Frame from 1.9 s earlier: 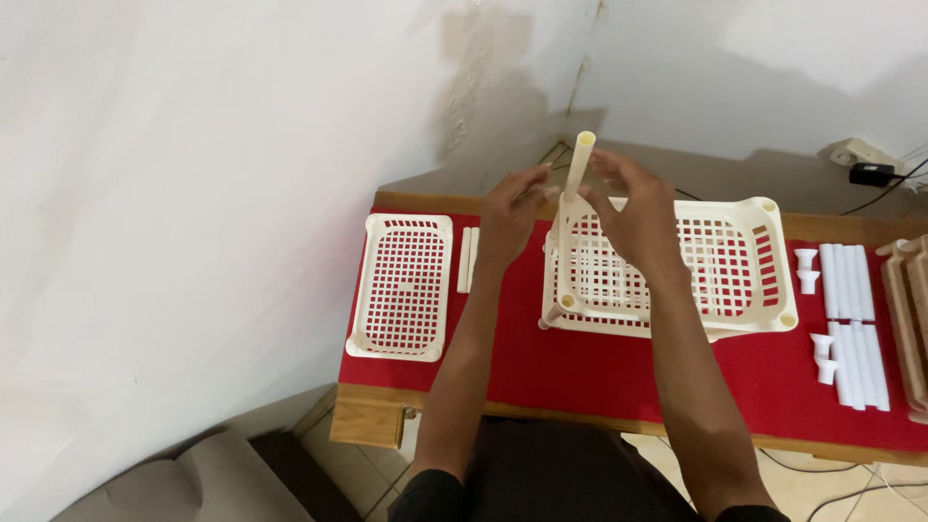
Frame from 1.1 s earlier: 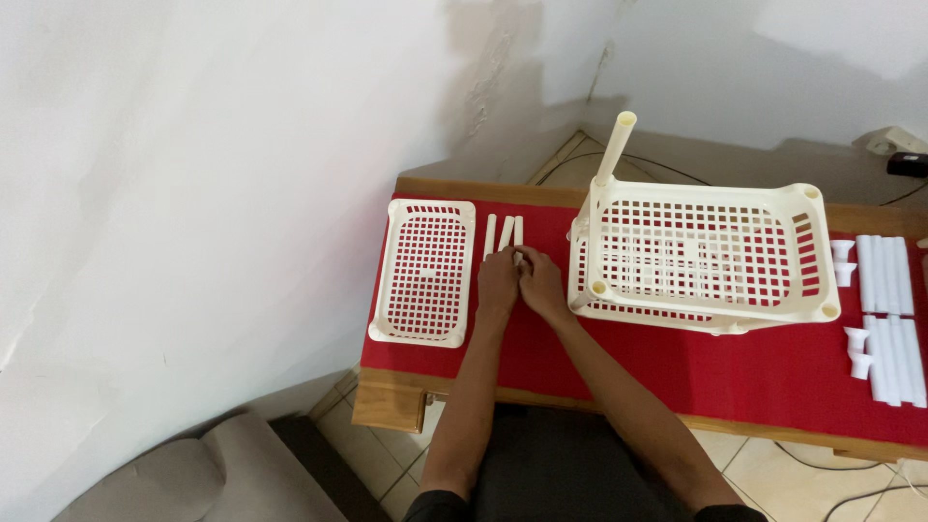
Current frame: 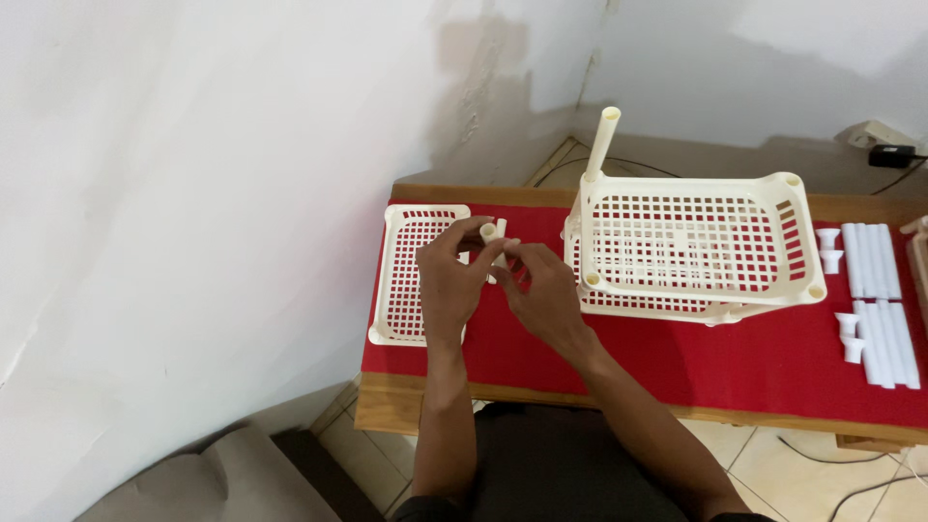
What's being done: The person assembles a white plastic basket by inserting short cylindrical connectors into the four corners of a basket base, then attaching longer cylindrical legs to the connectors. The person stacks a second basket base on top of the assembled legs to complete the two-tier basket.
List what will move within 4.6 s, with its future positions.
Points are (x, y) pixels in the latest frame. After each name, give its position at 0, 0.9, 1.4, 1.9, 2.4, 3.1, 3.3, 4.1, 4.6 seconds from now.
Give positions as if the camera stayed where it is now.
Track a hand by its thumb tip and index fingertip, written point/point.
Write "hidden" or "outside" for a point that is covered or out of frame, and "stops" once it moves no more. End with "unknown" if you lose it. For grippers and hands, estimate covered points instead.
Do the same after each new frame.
cream plastic tube: (494, 246) (625, 249) (625, 250) (619, 261) stops
cream plastic tube: (502, 229) (502, 229) (502, 229) (502, 229) (502, 229) (502, 229) (502, 243) (479, 222) (596, 215)
left hand: (505, 243)/(492, 223) (619, 262)/(620, 237) (623, 269)/(625, 232) (615, 275)/(622, 239) (616, 275)/(620, 239) (488, 250)/(488, 243) (495, 260)/(494, 254) (488, 246)/(480, 225) (592, 248)/(584, 211)
right hand: (495, 269)/(504, 247) (615, 268)/(618, 250) (616, 271)/(613, 252) (620, 275)/(610, 258) (616, 278)/(607, 258) (514, 268)/(510, 254) (500, 262)/(499, 250) (484, 254)/(486, 226) (581, 256)/(590, 218)

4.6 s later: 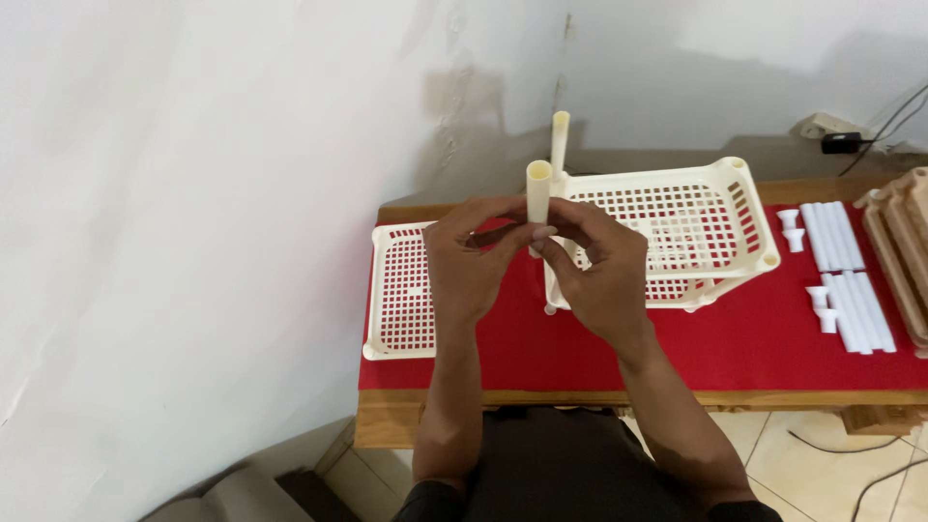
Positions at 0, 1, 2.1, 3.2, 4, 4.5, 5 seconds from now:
cream plastic tube: (538, 196) (826, 220) (814, 219) (794, 237) (809, 235) stops
left hand: (542, 229)/(531, 196) (825, 244)/(811, 222) (810, 247)/(805, 218) (774, 254)/(776, 207) (789, 239)/(784, 199) (527, 296)/(524, 288) (474, 278)/(469, 266)
right hand: (535, 239)/(538, 202) (789, 266)/(794, 242) (788, 258)/(787, 239) (790, 259)/(789, 243) (869, 220)/outside (542, 311)/(530, 288) (490, 291)/(483, 269)

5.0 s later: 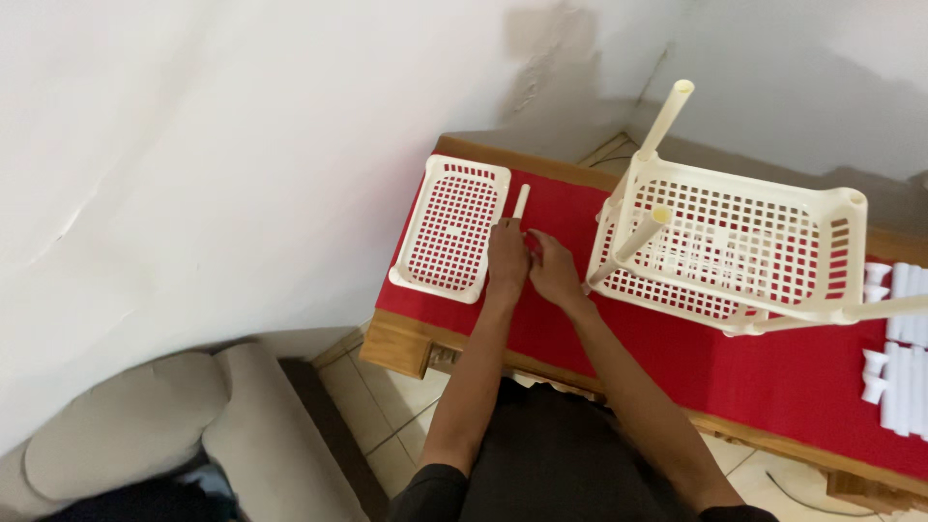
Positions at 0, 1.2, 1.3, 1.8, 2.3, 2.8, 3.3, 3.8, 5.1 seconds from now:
cream plastic tube: (519, 207) (581, 235) (617, 239) (808, 256) outside (924, 143) (923, 133) (918, 131) (923, 140)
left hand: (519, 236)/(516, 223) (594, 246)/(594, 206) (632, 256)/(637, 217) (828, 279)/(860, 228) outside outside outside outside outside
right hand: (532, 254)/(530, 230) (575, 269)/(584, 242) (610, 273)/(623, 248) (788, 284)/(809, 257) outside (909, 173)/(920, 152) (907, 168)/(914, 142) (892, 179)/(900, 156) (891, 167)/(917, 145)

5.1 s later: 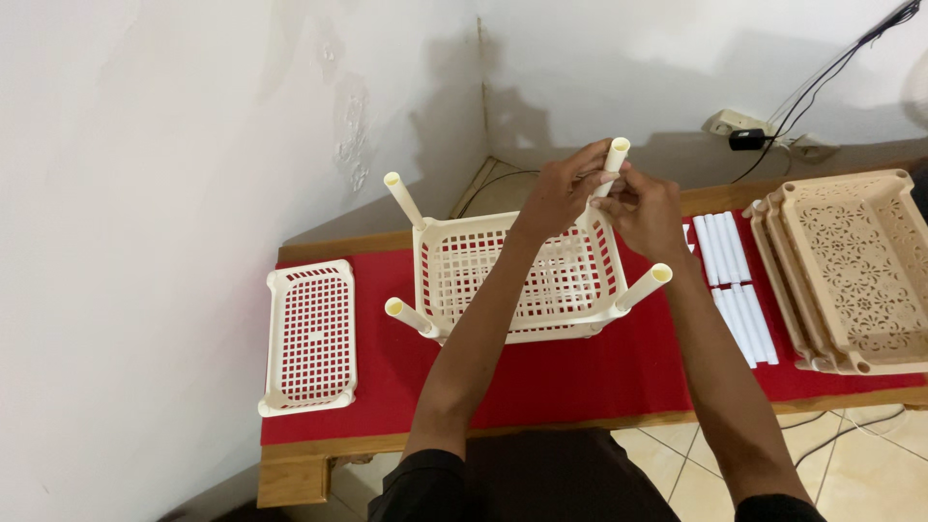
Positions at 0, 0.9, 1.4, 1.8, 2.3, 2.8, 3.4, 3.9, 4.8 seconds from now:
cream lattice basket tray: (312, 336) (312, 336) (312, 336) (312, 336) (312, 336) (309, 331) (309, 323) (322, 317) (322, 312)
left hand: (612, 171)/(617, 139) (558, 201)/(556, 180) (350, 276)/(342, 247) (185, 337)/(182, 322) (263, 363)/(261, 357) (284, 399)/(289, 405) (300, 393)/(312, 394) (262, 383)/(262, 383) (234, 336)/(237, 337)
right hand: (594, 199)/(604, 176) (650, 176)/(651, 158) (421, 264)/(412, 230) (219, 374)/(195, 344) (312, 347)/(312, 326) (305, 293)/(299, 283) (285, 267)/(274, 262) (342, 263)/(339, 259) (357, 298)/(363, 289)

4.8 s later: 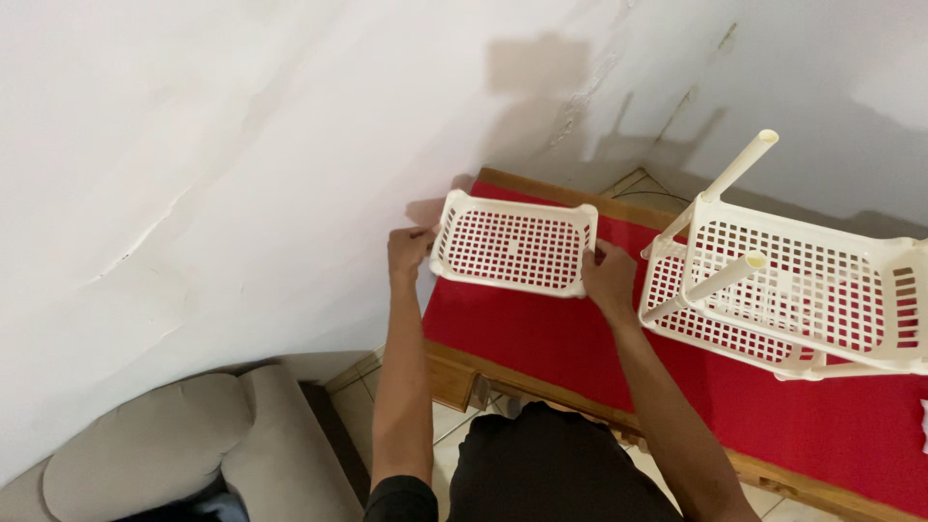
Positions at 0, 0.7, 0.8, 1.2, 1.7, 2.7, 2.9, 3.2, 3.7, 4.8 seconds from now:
cream plastic tube: (725, 278) (725, 278) (725, 278) (725, 278) (725, 278) (725, 278) (725, 278) (725, 278) (752, 300) (780, 307)
cream lattice basket tray: (513, 245) (545, 173) (592, 176) (847, 239) outside (879, 246) (886, 247) (886, 245) (863, 245) (889, 255)
left hand: (435, 231)/(431, 232) (410, 147)/(410, 146) (449, 141)/(449, 140) (706, 171)/(697, 169) (807, 200)/(788, 194) (766, 189)/(749, 190) (776, 187)/(754, 184) (770, 193)/(745, 182) (736, 216)/(773, 212) (775, 252)/(747, 199)
right hand: (586, 248)/(589, 242) (688, 182)/(684, 172) (758, 197)/(751, 180) outside outside outside outside outside outside outside

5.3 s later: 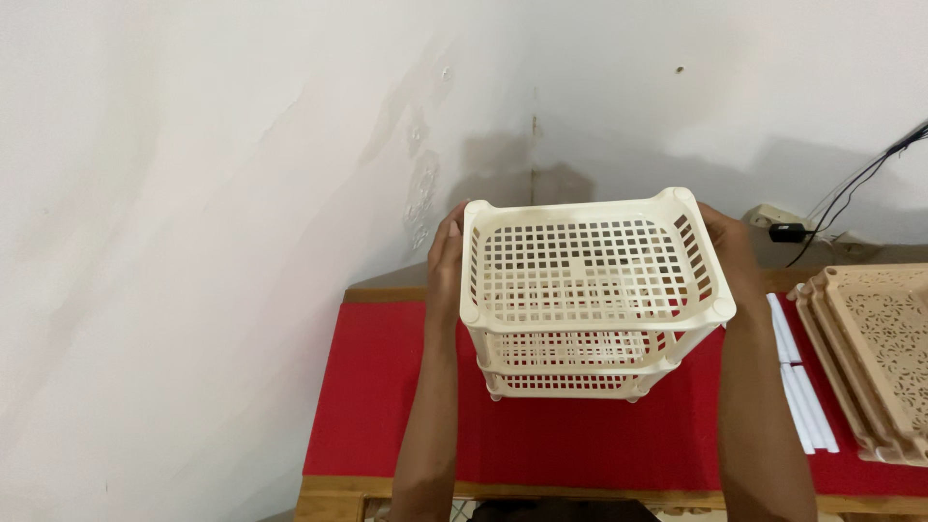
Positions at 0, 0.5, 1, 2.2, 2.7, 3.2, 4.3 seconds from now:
left hand: (453, 225)/(472, 206) (473, 217)/(483, 218) (472, 223)/(478, 231) (467, 216)/(471, 228) (473, 214)/(475, 237) (472, 217)/(474, 241) (457, 304)/(488, 311)
right hand: (676, 225)/(668, 206) (672, 225)/(667, 208) (701, 188)/(669, 216) (671, 193)/(663, 218) (681, 192)/(670, 224) (697, 189)/(668, 211) (741, 306)/(700, 288)

